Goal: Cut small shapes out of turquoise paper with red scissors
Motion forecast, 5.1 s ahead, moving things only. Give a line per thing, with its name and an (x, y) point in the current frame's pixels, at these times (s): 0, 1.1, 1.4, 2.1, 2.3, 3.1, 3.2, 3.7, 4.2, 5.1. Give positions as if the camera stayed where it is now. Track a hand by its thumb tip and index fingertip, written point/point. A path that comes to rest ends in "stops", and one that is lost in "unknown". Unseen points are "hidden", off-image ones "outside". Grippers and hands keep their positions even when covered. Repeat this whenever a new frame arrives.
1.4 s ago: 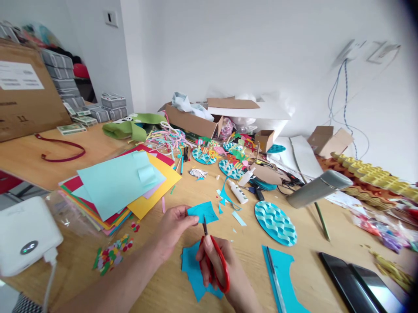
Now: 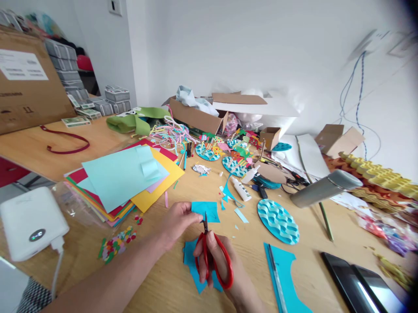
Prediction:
left hand: (204, 216)/(207, 221) (206, 216)/(205, 216) (205, 213)/(205, 214) (206, 208)/(202, 212) (205, 205)/(199, 212) (202, 206)/(196, 216) (202, 206)/(196, 216) (202, 207)/(196, 216) (203, 206)/(201, 210) (205, 215)/(204, 215)

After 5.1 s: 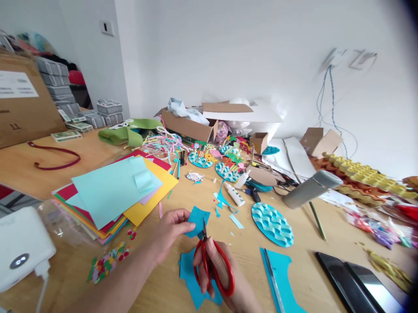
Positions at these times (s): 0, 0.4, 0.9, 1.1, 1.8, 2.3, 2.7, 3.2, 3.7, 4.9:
small turquoise paper piece: (197, 222) (198, 226) (196, 228) (196, 228) (194, 228) stops
left hand: (198, 225)/(197, 224) (202, 231)/(203, 227) (203, 230)/(202, 233) (202, 231)/(202, 232) (202, 230)/(200, 234) (201, 229)/(196, 236) stops
right hand: (207, 236)/(193, 264) (217, 234)/(191, 267) (221, 236)/(195, 276) (217, 237)/(194, 276) (212, 239)/(194, 272) (208, 240)/(192, 269) (206, 241)/(193, 269) (207, 240)/(194, 269) (205, 242)/(195, 270) (204, 242)/(196, 272)

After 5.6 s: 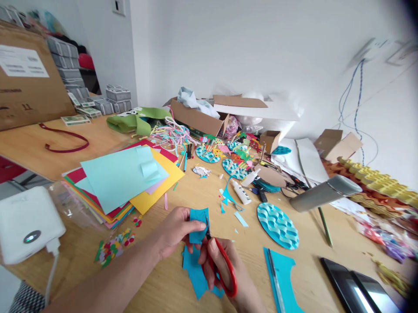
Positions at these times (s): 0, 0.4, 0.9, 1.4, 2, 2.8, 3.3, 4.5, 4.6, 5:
right hand: (209, 237)/(198, 264) (210, 237)/(200, 267) (211, 238)/(200, 263) (210, 237)/(199, 266) (209, 238)/(200, 267) (210, 240)/(199, 273) (209, 239)/(198, 270) (210, 238)/(198, 266) (209, 239)/(198, 266) (208, 240)/(198, 271)

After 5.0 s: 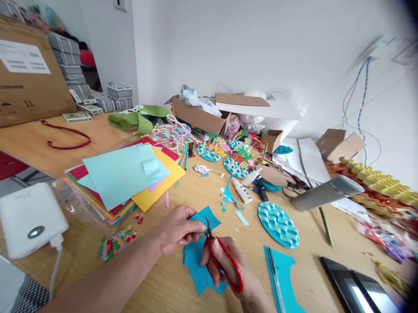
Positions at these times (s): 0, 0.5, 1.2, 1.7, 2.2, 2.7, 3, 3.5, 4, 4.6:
left hand: (207, 227)/(200, 229) (208, 218)/(202, 222) (211, 225)/(203, 231) (211, 227)/(205, 233) (209, 227)/(201, 231) (210, 225)/(205, 229) (208, 216)/(200, 223) (209, 223)/(201, 229) stops

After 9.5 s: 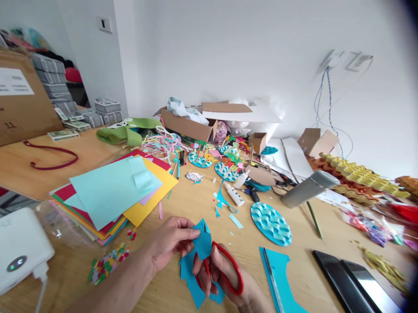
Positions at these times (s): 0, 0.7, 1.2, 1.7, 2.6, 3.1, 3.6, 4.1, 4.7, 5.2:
right hand: (212, 245)/(193, 273) (201, 274)/(195, 274) (200, 264)/(196, 278) (197, 276)/(191, 272) (204, 251)/(196, 278) (210, 240)/(198, 282) stops

